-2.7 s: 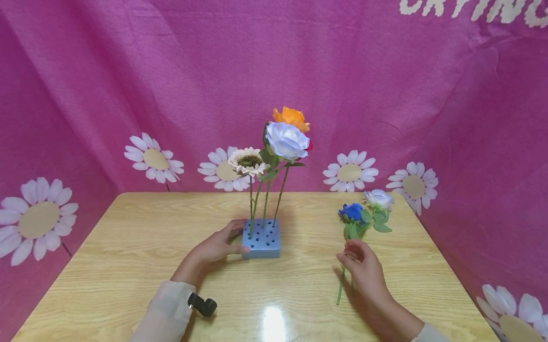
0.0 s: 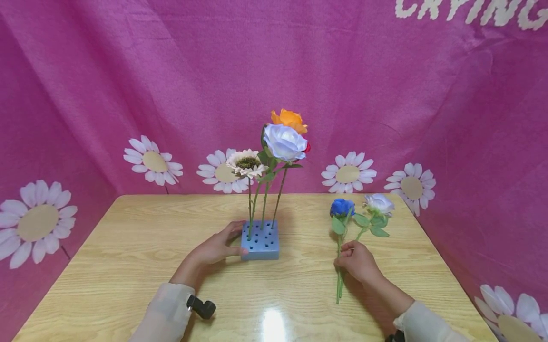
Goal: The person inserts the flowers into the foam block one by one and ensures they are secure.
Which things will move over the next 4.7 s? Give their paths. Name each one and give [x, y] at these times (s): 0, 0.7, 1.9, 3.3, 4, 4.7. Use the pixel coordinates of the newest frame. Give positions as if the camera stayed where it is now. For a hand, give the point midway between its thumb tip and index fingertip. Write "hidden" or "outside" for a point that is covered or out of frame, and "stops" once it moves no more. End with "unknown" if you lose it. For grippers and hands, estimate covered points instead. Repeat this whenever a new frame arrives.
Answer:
dark blue artificial rose: [341, 221] [339, 220] [323, 208] [317, 194] [303, 190] [288, 189]
right hand: [339, 253] [337, 241] [317, 244] [292, 232] [279, 225] [268, 220]

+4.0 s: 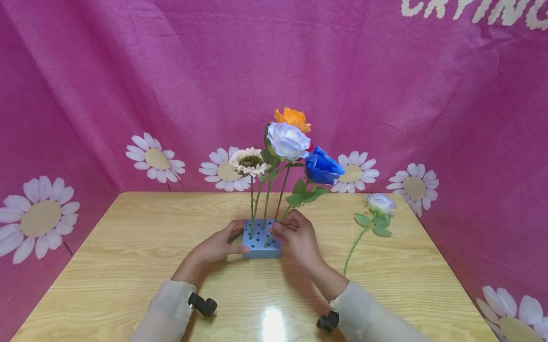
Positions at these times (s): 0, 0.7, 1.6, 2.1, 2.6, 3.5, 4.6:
dark blue artificial rose: [305, 189] [290, 188] [280, 193] stops
right hand: [281, 224] [269, 219] [263, 224] [265, 224] [281, 225] [309, 232] [341, 239]

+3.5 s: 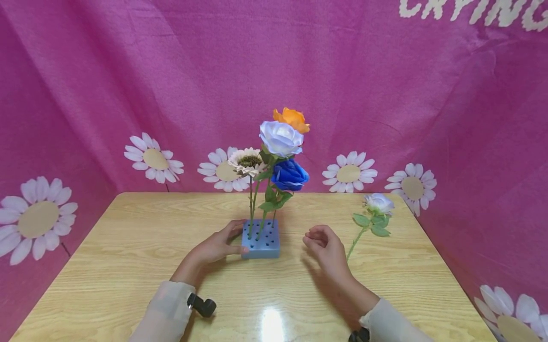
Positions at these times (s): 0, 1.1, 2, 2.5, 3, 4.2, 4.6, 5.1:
small pale lavender artificial rose: [373, 217] [373, 217] [373, 217] [373, 217] [373, 217] [342, 209] stops
right hand: [308, 232] [339, 239] [353, 247] [350, 249] stops

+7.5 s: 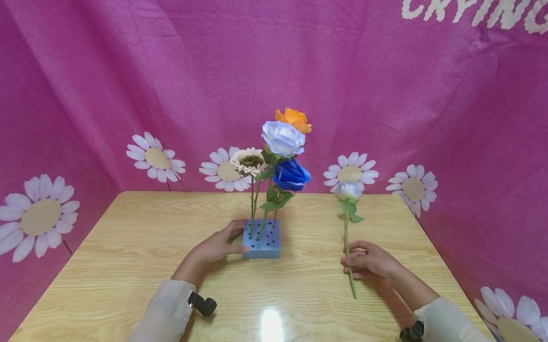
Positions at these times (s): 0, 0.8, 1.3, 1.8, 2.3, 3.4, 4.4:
small pale lavender artificial rose: [347, 208] [343, 206] [339, 203] [332, 198] [327, 192] [324, 170] [318, 148]
right hand: [345, 251] [339, 251] [335, 249] [328, 248] [322, 247] [313, 237] [297, 219]

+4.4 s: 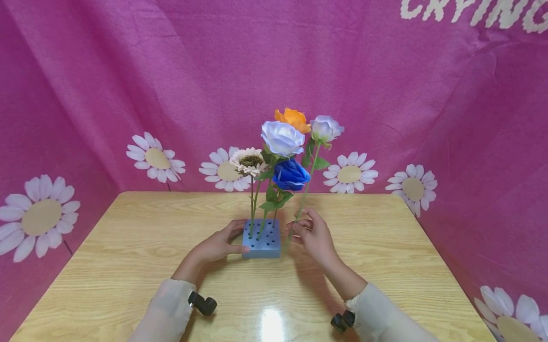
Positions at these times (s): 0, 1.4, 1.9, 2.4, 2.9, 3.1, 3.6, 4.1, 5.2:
right hand: [296, 219] [285, 213] [283, 215] [281, 219] [280, 220] [280, 220] [280, 223] stops

